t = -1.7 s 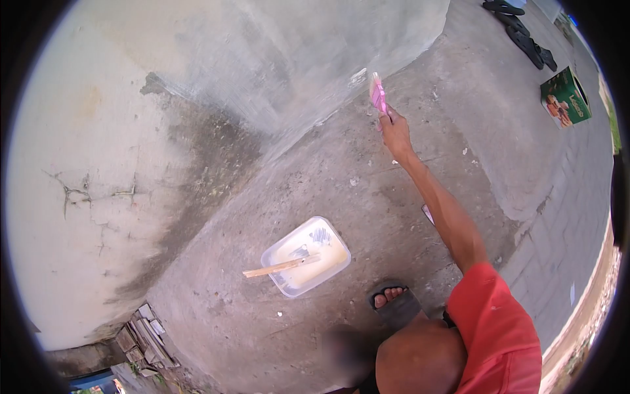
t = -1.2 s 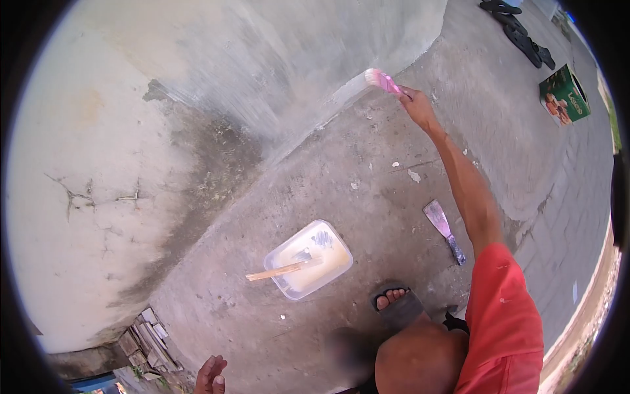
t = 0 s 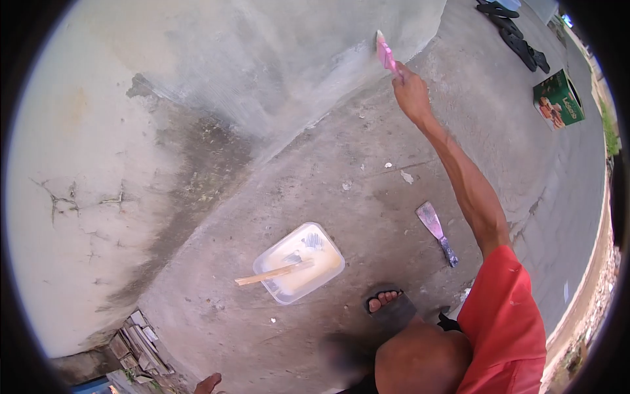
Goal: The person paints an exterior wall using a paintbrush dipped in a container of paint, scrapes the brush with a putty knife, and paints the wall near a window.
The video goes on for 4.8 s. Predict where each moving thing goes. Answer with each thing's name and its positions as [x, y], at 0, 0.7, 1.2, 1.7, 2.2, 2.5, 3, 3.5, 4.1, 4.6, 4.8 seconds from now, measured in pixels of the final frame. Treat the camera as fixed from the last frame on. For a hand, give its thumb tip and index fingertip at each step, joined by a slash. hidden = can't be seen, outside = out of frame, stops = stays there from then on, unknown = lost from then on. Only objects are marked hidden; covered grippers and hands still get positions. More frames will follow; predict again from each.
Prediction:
pink paintbrush: [387, 56] [291, 130] [317, 138] [407, 56] [438, 52] [375, 91] [381, 91] [375, 94] [379, 89] [353, 96] [305, 124]
left hand: [222, 393]/[218, 376] [221, 363]/[218, 342] [221, 368]/[216, 349] [220, 383]/[216, 370] [217, 378]/[213, 363] [222, 367]/[218, 352] [218, 384]/[214, 372] [213, 384]/[209, 370] [209, 383]/[205, 368] [228, 383]/[223, 367] outside/[243, 393]
right hand: [395, 77]/[393, 62] [318, 145]/[305, 127] [343, 150]/[329, 135] [411, 70]/[410, 57] [437, 63]/[437, 53] [387, 108]/[381, 93] [385, 102]/[381, 102] [387, 102]/[388, 106] [396, 105]/[391, 92] [364, 122]/[360, 103] [338, 140]/[324, 121]

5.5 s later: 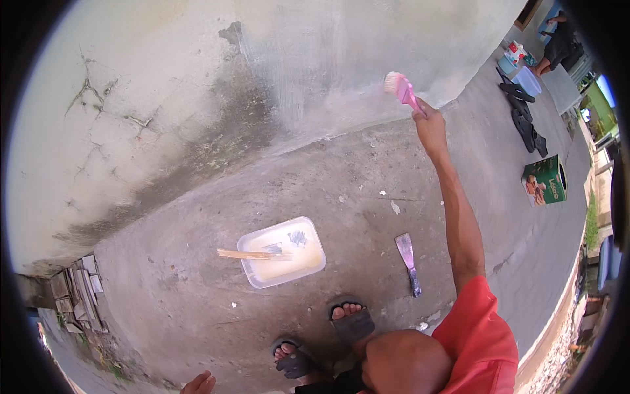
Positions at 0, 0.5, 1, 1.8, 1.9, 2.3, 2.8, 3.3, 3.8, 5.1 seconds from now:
pink paintbrush: [406, 93] [368, 97] [323, 112] [380, 180] [369, 174] [352, 196] [293, 250] [296, 266] [288, 249] hidden
left hand: outside/[213, 379] outside/[220, 380] outside/[223, 384] outside/[220, 379] outside/[221, 378] outside outside outside outside outside
right hand: [418, 111]/[415, 96] [386, 120]/[380, 100] [346, 140]/[337, 117] [392, 180]/[386, 174] [401, 173]/[382, 170] [382, 194]/[368, 194] [297, 249]/[296, 241] [303, 264]/[296, 259] [293, 252]/[291, 244] unknown

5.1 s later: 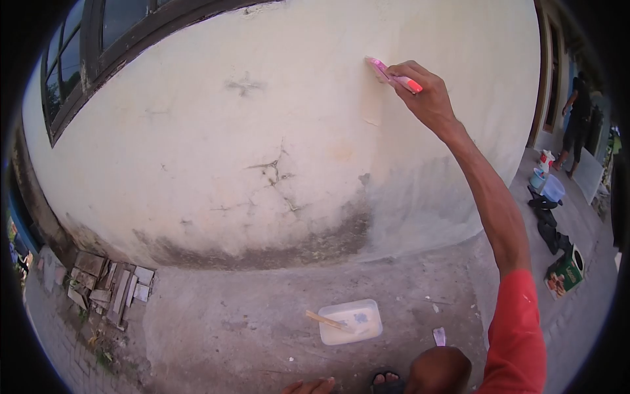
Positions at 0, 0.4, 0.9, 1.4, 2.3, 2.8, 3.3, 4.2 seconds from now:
pink paintbrush: [388, 74] [374, 152] [381, 148] [382, 46] [402, 55] [372, 197] [379, 198] [377, 280]
left hand: outside/[328, 382] outside/[326, 383] outside/[322, 382] outside/[322, 380] outside/[324, 377] outside/[323, 378] outside/[321, 378] [334, 345]/[337, 349]
right hand: [396, 87]/[393, 79] [386, 159]/[377, 154] [397, 151]/[384, 148] [403, 58]/[385, 53] [413, 53]/[404, 50] [386, 210]/[377, 206] [388, 211]/[377, 208] [384, 278]/[381, 275]

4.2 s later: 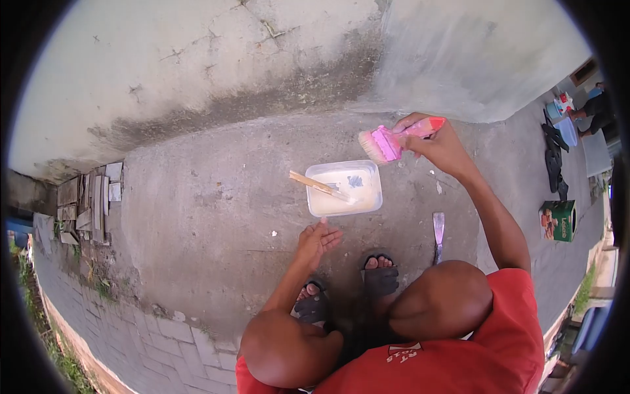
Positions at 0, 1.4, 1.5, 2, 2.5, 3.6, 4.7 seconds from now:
pink paintbrush: [394, 140] [432, 148] hidden hidden hidden hidden hidden
plastic paint container with wooden stir stick: [344, 188] [397, 114] [474, 40] hidden hidden hidden hidden
left hand: [324, 219]/[327, 224] [305, 177]/[311, 168] [320, 124]/[329, 121] unknown
right hand: [405, 140]/[399, 134] [481, 178]/[435, 148] unknown

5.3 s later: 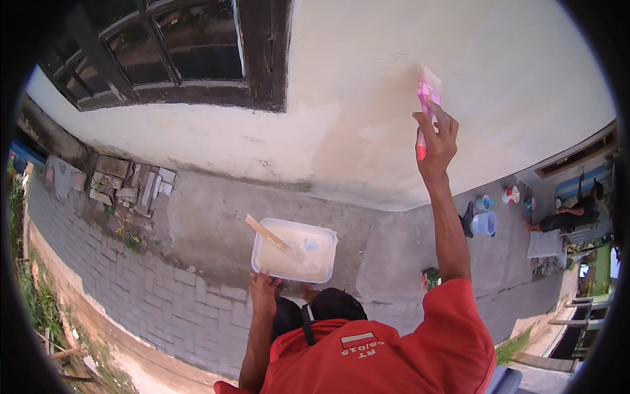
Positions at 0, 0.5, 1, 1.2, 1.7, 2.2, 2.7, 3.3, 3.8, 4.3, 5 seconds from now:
pink paintbrush: [427, 105] [396, 139] [367, 156] [393, 138] [389, 142] [379, 156] [357, 170] [354, 182] [368, 176] [384, 167] [387, 165]
right hand: [420, 128]/[414, 115] [399, 154]/[393, 145] [370, 172]/[364, 165] [389, 156]/[384, 149] [385, 159]/[380, 151] [382, 169]/[376, 161] [360, 184]/[355, 178] [356, 194]/[351, 190] [366, 188]/[363, 183] [377, 182]/[372, 176] [379, 180]/[374, 170]

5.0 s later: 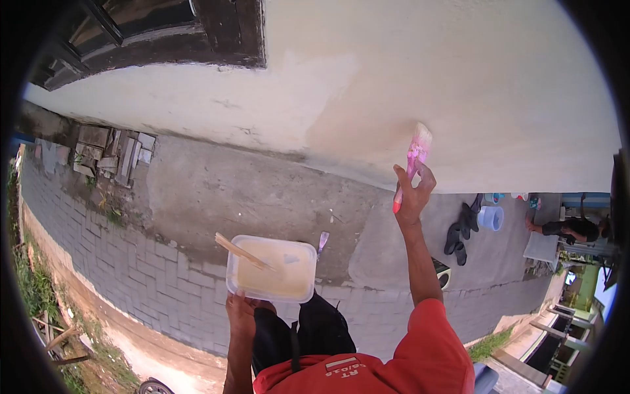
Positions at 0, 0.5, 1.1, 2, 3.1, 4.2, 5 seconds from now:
pink paintbrush: [414, 160] [422, 160] [407, 156] [534, 117] [290, 342] [226, 392] [220, 379]
plastic paint container with wooden stir stick: [272, 269] [270, 273] [271, 272] [271, 276] [236, 314] [222, 350] [216, 346]
left hand: [237, 291]/[241, 280] [234, 294]/[238, 283] [236, 294]/[240, 284] [239, 300]/[241, 293] [207, 335]/[212, 324] [205, 365]/[207, 356] [202, 359]/[203, 354]
right hand: [399, 178]/[395, 165] [415, 172]/[411, 166] [407, 175]/[401, 162] [519, 153]/[520, 129] [302, 346]/[300, 335] outside/[228, 388] [225, 385]/[225, 373]

